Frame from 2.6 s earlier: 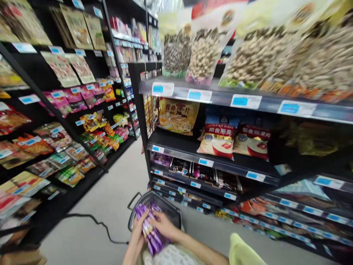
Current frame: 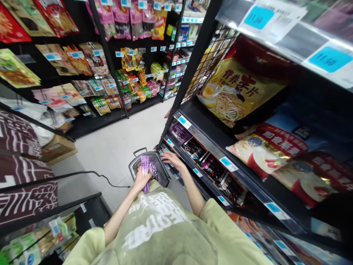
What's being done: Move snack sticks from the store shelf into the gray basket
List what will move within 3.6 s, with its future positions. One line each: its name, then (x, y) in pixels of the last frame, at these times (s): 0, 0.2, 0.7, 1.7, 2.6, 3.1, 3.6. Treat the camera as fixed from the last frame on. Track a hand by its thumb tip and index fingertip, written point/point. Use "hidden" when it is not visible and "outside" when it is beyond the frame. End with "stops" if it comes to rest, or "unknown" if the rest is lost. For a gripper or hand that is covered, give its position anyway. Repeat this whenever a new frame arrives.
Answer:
bunch of purple snack sticks: (146, 172) (152, 169) (158, 164) (155, 170) (176, 144) (183, 134) (183, 134)
left hand: (154, 173)/(149, 168) (156, 177)/(151, 163) (156, 174)/(151, 162) (149, 181)/(152, 174) (145, 207)/(148, 206) (136, 204)/(136, 207) (142, 204)/(134, 199)
right hand: (163, 156)/(162, 153) (148, 173)/(148, 168) (152, 163)/(154, 160) (158, 180)/(155, 171) unknown

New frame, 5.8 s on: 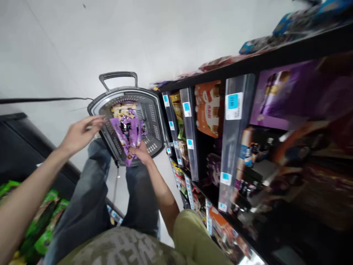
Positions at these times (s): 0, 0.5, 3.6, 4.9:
bunch of purple snack sticks: (128, 138) (135, 148) hidden hidden
left hand: (105, 127)/(106, 120) (85, 113)/(74, 105) unknown

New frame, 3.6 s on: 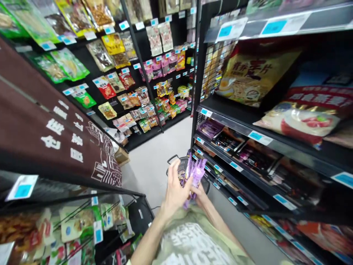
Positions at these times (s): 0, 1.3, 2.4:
bunch of purple snack sticks: (194, 177) (173, 178) (180, 171)
left hand: (189, 178)/(180, 162) (181, 175)/(180, 166) (187, 171)/(183, 173)

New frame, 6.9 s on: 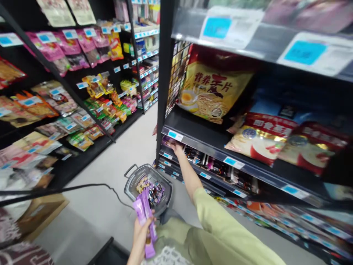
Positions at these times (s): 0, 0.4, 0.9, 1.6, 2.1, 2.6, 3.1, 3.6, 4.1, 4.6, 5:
bunch of purple snack sticks: (145, 219) (151, 198) (149, 211) (155, 189) (175, 163) (172, 144) (175, 144) stops
purple snack stick: hidden (155, 191) (176, 152) (171, 145) hidden hidden hidden hidden hidden hidden hidden
left hand: (155, 212)/(152, 209) (160, 195)/(158, 187) (157, 203)/(154, 200) (162, 198)/(154, 185) (169, 206)/(168, 195) (162, 230)/(163, 221) (163, 240)/(164, 233) (144, 233)/(135, 242) (138, 227)/(142, 231) (138, 244)/(139, 248) (142, 240)/(142, 244)
right hand: (173, 140)/(174, 140) (157, 185)/(156, 186) (176, 150)/(177, 151) (153, 194)/(152, 187) (173, 152)/(175, 157) (171, 140)/(169, 141) (173, 146)/(173, 145) (159, 204)/(160, 202) (161, 195)/(161, 194) (156, 197)/(160, 189) (157, 198)/(159, 192)

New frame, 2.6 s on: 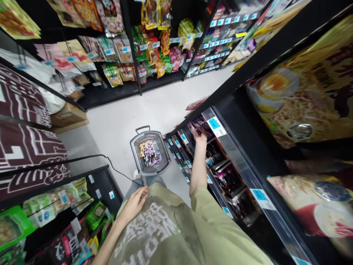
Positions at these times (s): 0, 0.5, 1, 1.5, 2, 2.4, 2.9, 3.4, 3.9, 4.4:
black and blue snack sticks: hidden hidden hidden (149, 155) (152, 157) (151, 157) (154, 156) (149, 155) (130, 181) (170, 234)
black and pink snack sticks: hidden hidden hidden (151, 154) (154, 156) (153, 156) (155, 160) (146, 163) (137, 199) outside
left hand: (147, 194)/(150, 187) (143, 198)/(146, 193) (130, 179)/(121, 180) (128, 171)/(129, 175) (123, 180)/(123, 183) (127, 180)/(126, 182) (125, 181)/(125, 184) (114, 184)/(112, 184) (125, 197)/(124, 183) (179, 248)/(178, 224)
right hand: (200, 125)/(197, 124) (197, 131)/(197, 130) (152, 168)/(153, 167) (156, 161)/(156, 160) (150, 159)/(157, 155) (151, 159)/(155, 157) (153, 159)/(154, 159) (146, 161)/(147, 159) (126, 198)/(132, 194) (183, 256)/(187, 242)

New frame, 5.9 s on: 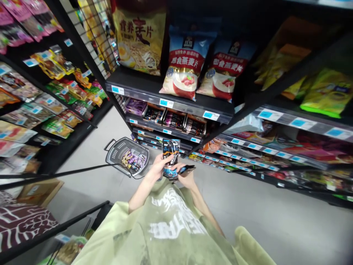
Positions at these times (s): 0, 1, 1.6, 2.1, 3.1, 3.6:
black and blue snack sticks: (170, 158) (146, 136) (144, 134) (150, 131) hidden hidden
black and pink snack sticks: (186, 169) (155, 146) (156, 146) (160, 141) (179, 154) (183, 156)
left hand: (174, 156)/(173, 156) (154, 137)/(154, 135) (147, 129)/(148, 132) (148, 124)/(153, 130) unknown
right hand: (174, 173)/(177, 173) (149, 142)/(152, 141) (151, 142)/(152, 142) (152, 138)/(155, 139) (174, 147)/(177, 151) (178, 149)/(180, 153)

